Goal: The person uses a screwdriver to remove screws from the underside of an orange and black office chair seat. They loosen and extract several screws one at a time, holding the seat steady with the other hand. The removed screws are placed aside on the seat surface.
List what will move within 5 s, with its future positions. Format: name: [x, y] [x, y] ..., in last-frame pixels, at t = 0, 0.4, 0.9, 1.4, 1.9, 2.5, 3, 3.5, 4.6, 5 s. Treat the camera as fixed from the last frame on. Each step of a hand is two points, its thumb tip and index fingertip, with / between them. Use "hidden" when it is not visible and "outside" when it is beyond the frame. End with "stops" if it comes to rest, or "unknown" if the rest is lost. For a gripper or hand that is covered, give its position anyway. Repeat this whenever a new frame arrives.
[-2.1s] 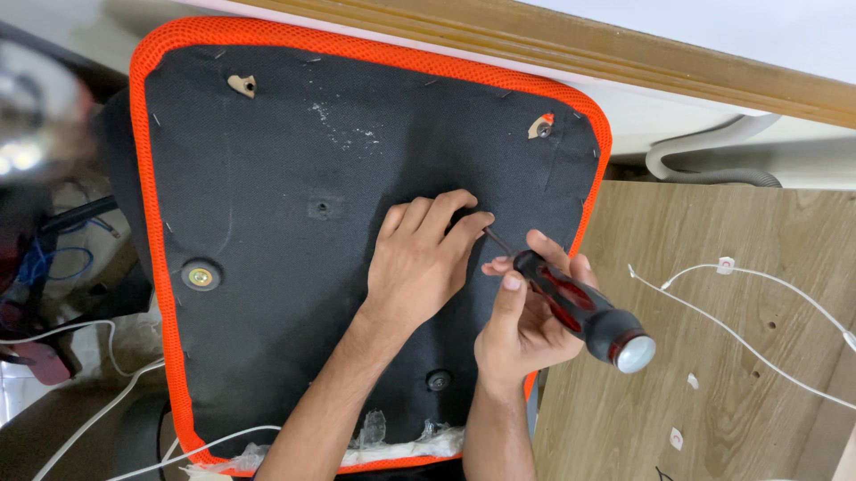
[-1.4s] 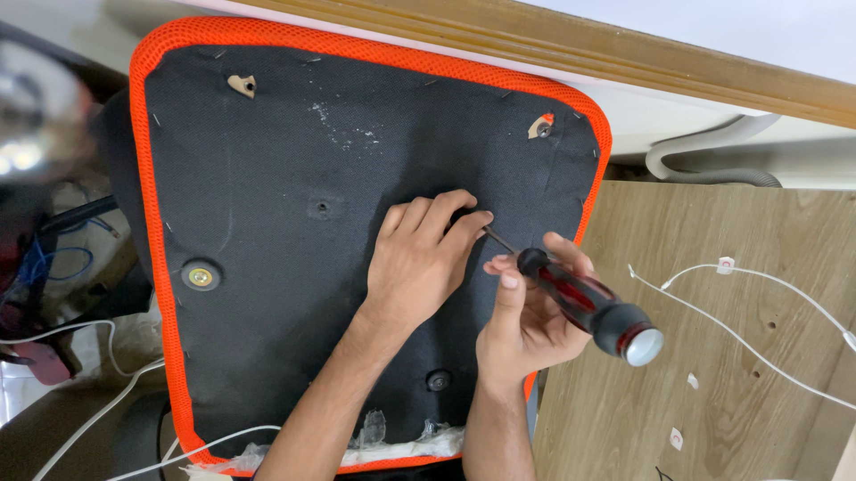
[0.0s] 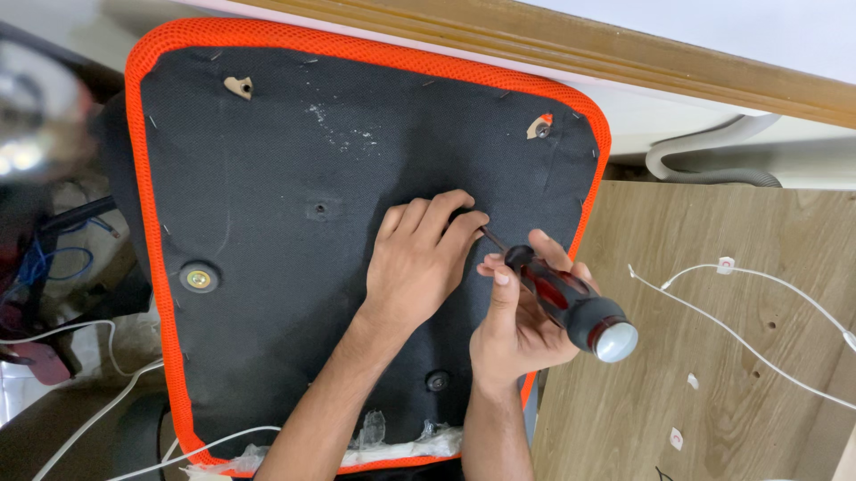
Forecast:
red and black screwdriver: [556, 291] [581, 279] [555, 279] [557, 279] [573, 293] [571, 295] [572, 294] [568, 301] [580, 275] [568, 277]
left hand: [479, 231]/[479, 215] [478, 233]/[481, 217] [476, 233]/[481, 217] [479, 233]/[482, 217] [479, 232]/[480, 216] [480, 235]/[482, 213] [480, 233]/[479, 216] [458, 236]/[485, 210] [475, 234]/[483, 218] [475, 231]/[480, 215]
right hand: [507, 268]/[580, 260] [518, 271]/[599, 260] [510, 268]/[571, 250] [510, 264]/[564, 246] [521, 273]/[578, 247] [514, 264]/[572, 256] [516, 269]/[595, 260] [520, 277]/[617, 293] [524, 265]/[588, 235] [501, 251]/[549, 228]

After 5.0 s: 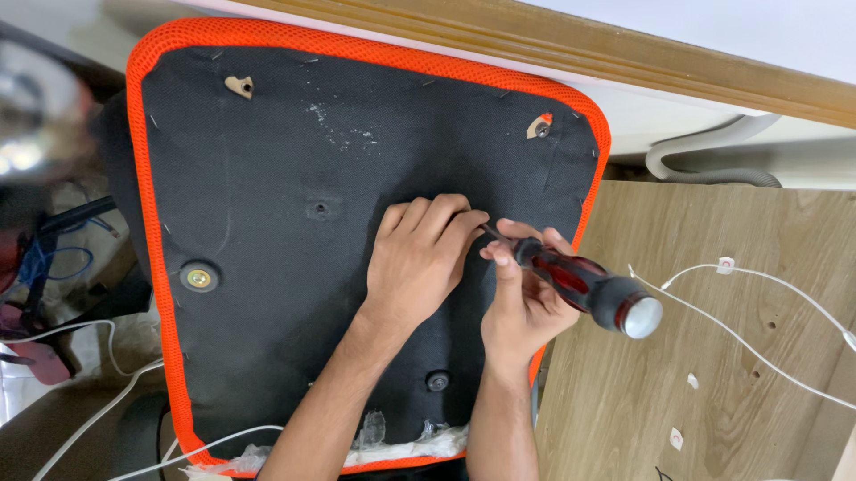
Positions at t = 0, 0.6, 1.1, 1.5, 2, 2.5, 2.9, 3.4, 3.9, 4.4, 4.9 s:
red and black screwdriver: [567, 277] [544, 296] [532, 288] [511, 288] [578, 290] [592, 288] [556, 311] [548, 299] [548, 273] [559, 284] [564, 286]
left hand: [474, 230]/[479, 215] [465, 243]/[476, 212] [460, 234]/[461, 204] [439, 237]/[439, 235] [450, 247]/[429, 248] [542, 289]/[521, 251] [531, 288]/[534, 258] [518, 281]/[520, 248] [513, 270]/[525, 229] [520, 282]/[527, 221] [529, 272]/[532, 230]
right hand: [500, 251]/[548, 228] [475, 236]/[496, 235] [473, 228]/[488, 226] [467, 226]/[491, 225] [477, 222]/[498, 230] [474, 231]/[489, 227] [463, 235]/[469, 221] [489, 243]/[495, 214] [475, 251]/[504, 222] [477, 248]/[501, 226] [502, 247]/[498, 228]

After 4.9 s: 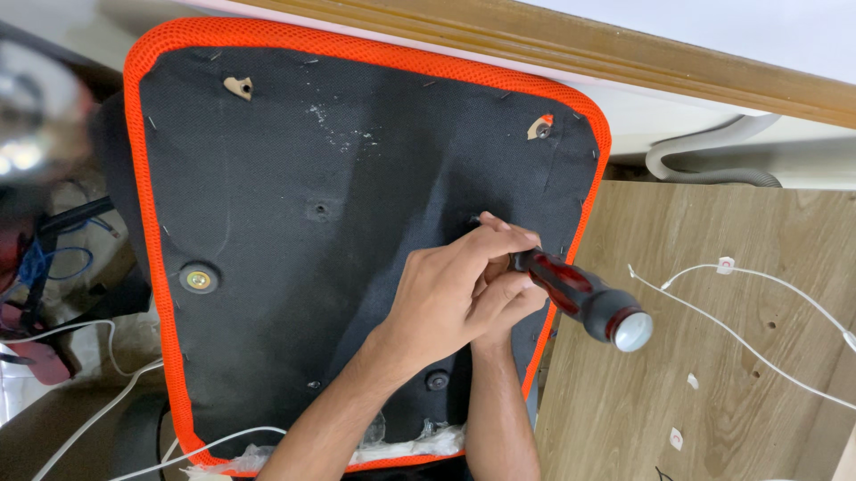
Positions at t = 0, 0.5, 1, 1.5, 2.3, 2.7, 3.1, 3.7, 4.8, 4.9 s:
red and black screwdriver: [563, 286] [564, 289] [533, 288] [555, 293] [544, 289] [542, 281] [551, 265] [509, 282] [587, 268] [591, 268]
left hand: [527, 272]/[531, 230] [519, 279]/[540, 239] [497, 273]/[522, 238] [477, 237]/[483, 209] [482, 235]/[477, 210] [483, 229]/[477, 217] [485, 229]/[480, 218] [469, 232]/[479, 221] stops
right hand: [500, 246]/[496, 228] [508, 263]/[570, 236] [520, 300]/[656, 384] [529, 294]/[626, 342] [517, 281]/[633, 347] [508, 274]/[606, 286] [511, 259]/[565, 244] [478, 242]/[504, 240] [493, 232]/[508, 225] [493, 229]/[510, 222]

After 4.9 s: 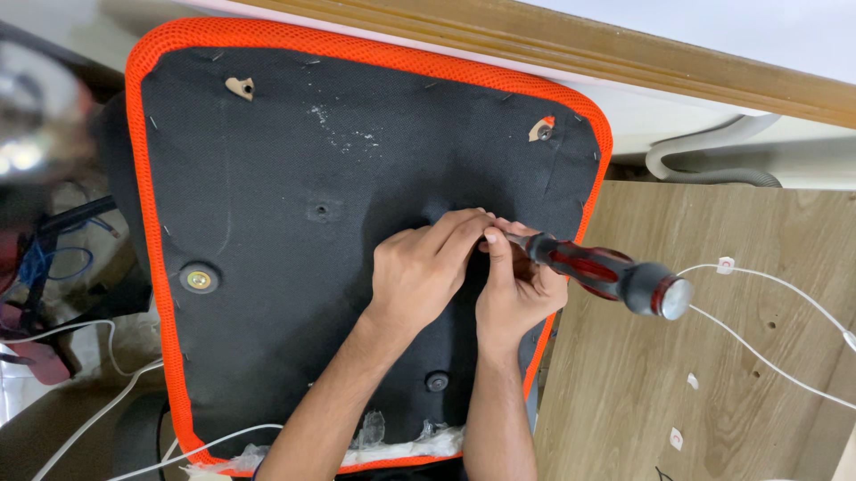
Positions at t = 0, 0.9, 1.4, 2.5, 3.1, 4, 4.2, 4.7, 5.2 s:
red and black screwdriver: [591, 269] [586, 248] [573, 270] [583, 290] [572, 293] [537, 306] [533, 302] [534, 274] [537, 249]
right hand: [494, 230]/[511, 223] [495, 232]/[510, 221] [491, 233]/[503, 223] [492, 233]/[505, 229] [487, 236]/[506, 236] [483, 240]/[497, 239] [478, 240]/[497, 242] [482, 235]/[493, 227] [486, 229]/[489, 224]

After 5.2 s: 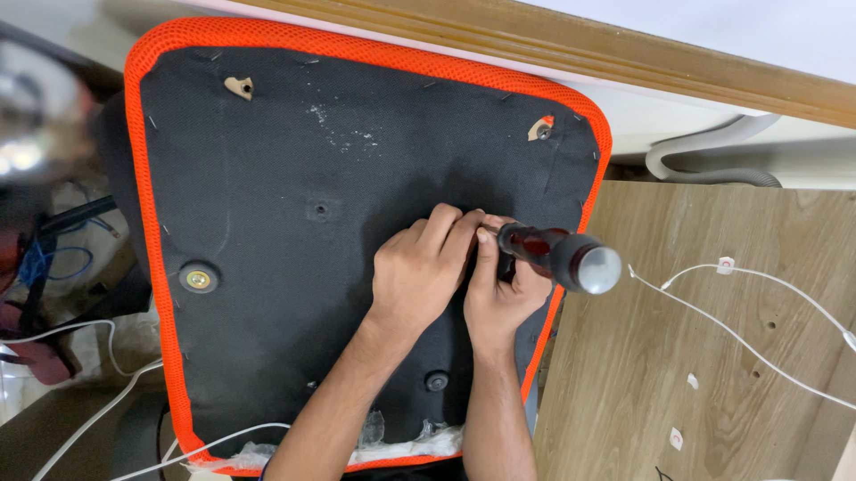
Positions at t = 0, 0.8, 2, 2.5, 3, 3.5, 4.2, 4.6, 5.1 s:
red and black screwdriver: [538, 250] [519, 295] [570, 292] [547, 304] [556, 304] [513, 314] [531, 292] [562, 298] [575, 277]
right hand: [486, 230]/[489, 224] [471, 237]/[485, 233] [491, 236]/[499, 223] [484, 237]/[507, 220] [479, 234]/[502, 236] [463, 242]/[486, 245] [481, 241]/[512, 240] [489, 239]/[519, 228] [495, 237]/[518, 218]

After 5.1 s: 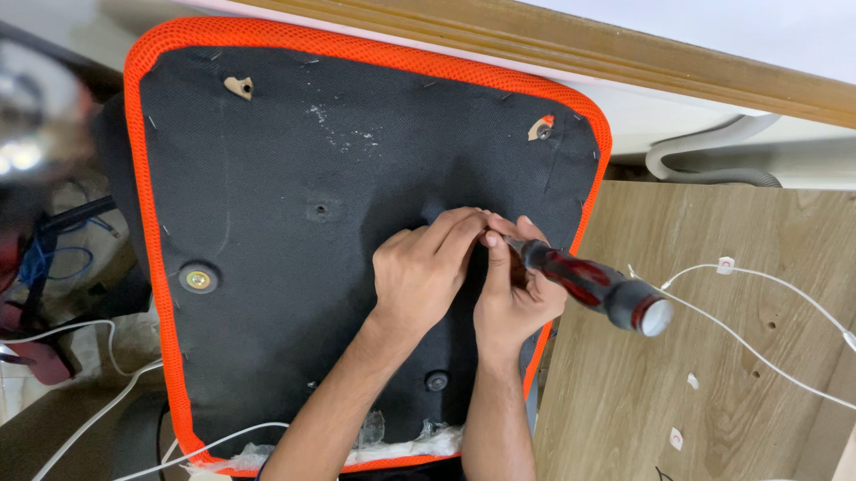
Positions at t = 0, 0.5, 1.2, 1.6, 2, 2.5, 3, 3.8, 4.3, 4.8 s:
red and black screwdriver: [578, 278] [566, 300] [565, 291] [542, 259] [546, 289] [533, 295] [531, 280] [555, 278] [534, 277] [531, 289]
left hand: [474, 225]/[474, 217] [473, 231]/[482, 211] [479, 231]/[480, 217] [468, 232]/[481, 213] [473, 232]/[484, 216] [471, 233]/[481, 219] [476, 232]/[483, 212] [476, 246]/[488, 213] [464, 235]/[485, 207] [456, 238]/[467, 212]
right hand: [497, 237]/[520, 219] [484, 237]/[517, 234] [486, 233]/[505, 237] [490, 235]/[506, 222] [485, 235]/[502, 235] [479, 238]/[499, 240] [489, 240]/[509, 232] [495, 263]/[593, 292] [513, 270]/[621, 330] [504, 263]/[595, 336]

